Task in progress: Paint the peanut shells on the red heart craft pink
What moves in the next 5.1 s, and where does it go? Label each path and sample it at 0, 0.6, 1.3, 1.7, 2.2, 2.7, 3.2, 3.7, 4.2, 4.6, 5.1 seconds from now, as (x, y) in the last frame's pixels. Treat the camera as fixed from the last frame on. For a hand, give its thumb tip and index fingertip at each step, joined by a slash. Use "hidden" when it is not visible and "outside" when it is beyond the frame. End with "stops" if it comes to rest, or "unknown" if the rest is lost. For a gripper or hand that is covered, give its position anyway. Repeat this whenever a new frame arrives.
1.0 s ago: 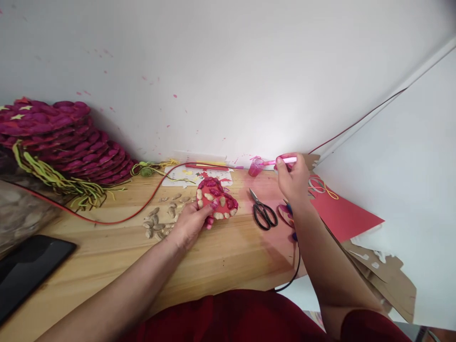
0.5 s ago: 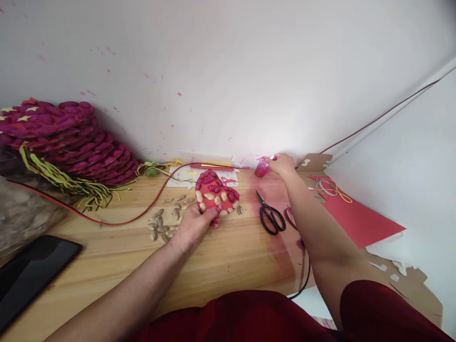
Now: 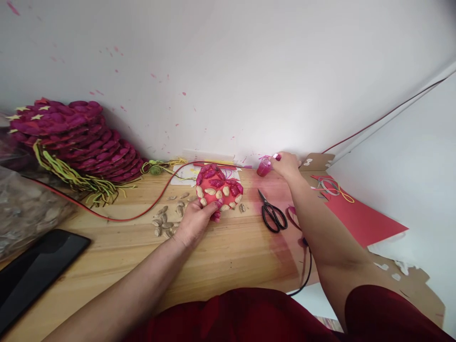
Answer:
red heart craft with peanut shells: (218, 188) (220, 191) (228, 194) stops
pink and white brush pen: (273, 158) (276, 179) (260, 198) (260, 197) (257, 199) (262, 198) (255, 203) (252, 207) (250, 208) (252, 204) (256, 198)
left hand: (227, 201)/(218, 206) (225, 203)/(219, 212) (230, 213)/(230, 213) (227, 211)/(230, 210) (228, 211)/(230, 210) (228, 211)/(227, 215) (229, 211)/(225, 219) (228, 211)/(223, 221) (229, 210)/(224, 218) (229, 209)/(221, 220) (229, 209)/(221, 220)
right hand: (270, 157)/(273, 162) (277, 170)/(278, 173) (258, 194)/(261, 194) (257, 195)/(260, 195) (256, 196)/(258, 196) (257, 196)/(260, 195) (251, 203)/(254, 202) (248, 206)/(250, 205) (247, 207)/(248, 207) (249, 202)/(251, 202) (253, 198)/(254, 198)

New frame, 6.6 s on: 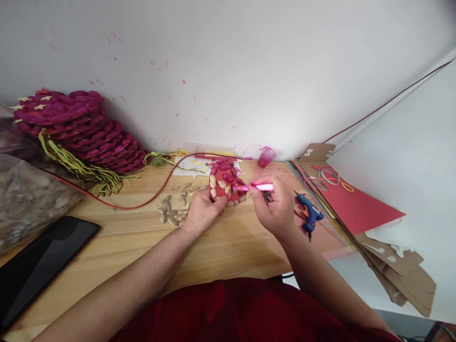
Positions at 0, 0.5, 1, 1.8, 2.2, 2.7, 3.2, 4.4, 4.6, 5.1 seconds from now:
left hand: (230, 196)/(222, 206) (230, 196)/(222, 206) (230, 196)/(222, 206) (231, 192)/(222, 203) (231, 191)/(221, 200) (230, 191)/(222, 197) (230, 191)/(221, 197) (231, 192)/(221, 200) stops
right hand: (253, 185)/(254, 184) (251, 190)/(253, 189) (247, 195)/(247, 195) (249, 197)/(250, 197) (252, 195)/(254, 194) (255, 192)/(257, 190) (254, 191)/(256, 189) (251, 188)/(254, 187) stops

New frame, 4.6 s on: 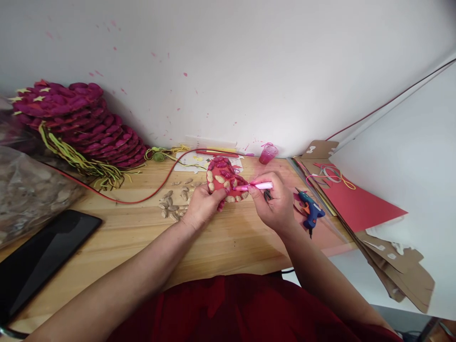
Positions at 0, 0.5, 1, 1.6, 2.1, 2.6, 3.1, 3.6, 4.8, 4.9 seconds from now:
red heart craft with peanut shells: (226, 181) (227, 181) (228, 182) (229, 181) (229, 181) (230, 181) (232, 183) (234, 183) stops
pink and white brush pen: (255, 187) (256, 185) (258, 184) (256, 184) (256, 183) (262, 185) (264, 180) (266, 180) (270, 176) (269, 176)
right hand: (252, 185)/(254, 185) (253, 184)/(256, 184) (254, 182)/(257, 182) (253, 183)/(255, 183) (253, 182)/(255, 183) (259, 184)/(261, 185) (262, 178)/(265, 179) (263, 177)/(265, 178) (268, 173)/(271, 176) (267, 173)/(270, 175)

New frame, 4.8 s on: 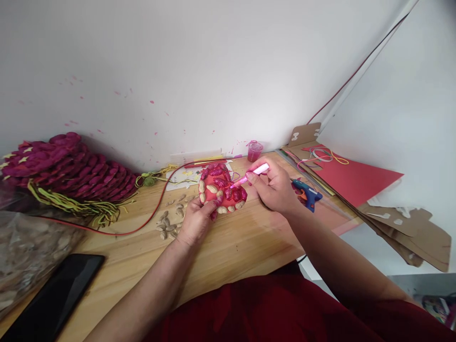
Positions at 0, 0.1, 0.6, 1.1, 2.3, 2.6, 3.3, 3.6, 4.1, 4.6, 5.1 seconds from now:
red heart craft with peanut shells: (221, 189) (221, 189) (224, 190) (224, 191) (224, 191) (225, 192) (225, 194) (226, 195) (226, 198) stops
pink and white brush pen: (250, 176) (249, 176) (255, 178) (252, 184) (252, 183) (251, 184) (249, 183) (247, 187) (249, 184) (252, 181) (254, 180)
left hand: (226, 198)/(215, 206) (226, 198)/(216, 206) (224, 198)/(214, 206) (221, 199)/(209, 207) (218, 199)/(208, 204) (217, 200)/(209, 204) (219, 197)/(209, 204) (218, 198)/(211, 203) (218, 201)/(211, 203) stops
right hand: (247, 174)/(251, 175) (247, 173)/(250, 175) (252, 176)/(255, 178) (249, 181)/(252, 181) (248, 182)/(250, 182) (247, 182)/(249, 183) (245, 181)/(249, 183) (244, 185)/(248, 185) (246, 182)/(250, 181) (247, 182)/(250, 181) (249, 180)/(253, 180)

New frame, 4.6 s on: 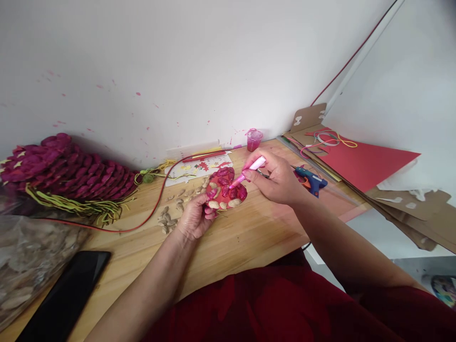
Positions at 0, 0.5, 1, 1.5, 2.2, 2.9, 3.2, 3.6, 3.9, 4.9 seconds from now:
pink and white brush pen: (249, 171) (251, 170) (252, 168) (251, 170) (251, 171) (252, 171) (252, 172) (253, 173) (245, 181) (253, 175)
right hand: (243, 173)/(247, 172) (246, 171)/(250, 171) (246, 170)/(250, 170) (248, 170)/(252, 170) (248, 171)/(251, 171) (248, 170)/(252, 170) (248, 171)/(252, 170) (248, 174)/(252, 174) (241, 181)/(245, 182) (247, 176)/(250, 176)

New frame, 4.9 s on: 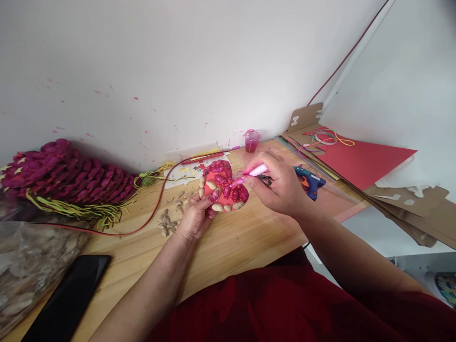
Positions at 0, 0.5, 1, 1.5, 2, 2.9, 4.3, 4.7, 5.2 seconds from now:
red heart craft with peanut shells: (223, 187) (220, 183) (220, 183) (219, 183) (221, 185) (213, 182) (221, 185) (215, 183) (212, 183)
pink and white brush pen: (250, 176) (254, 180) (257, 179) (256, 178) (255, 177) (237, 198) (251, 174) (253, 179) (244, 196)
right hand: (245, 177)/(248, 176) (248, 179)/(250, 178) (253, 179)/(254, 177) (251, 180)/(253, 179) (251, 176)/(253, 177) (232, 200)/(232, 199) (248, 173)/(251, 175) (247, 179)/(249, 179) (238, 196)/(239, 197)

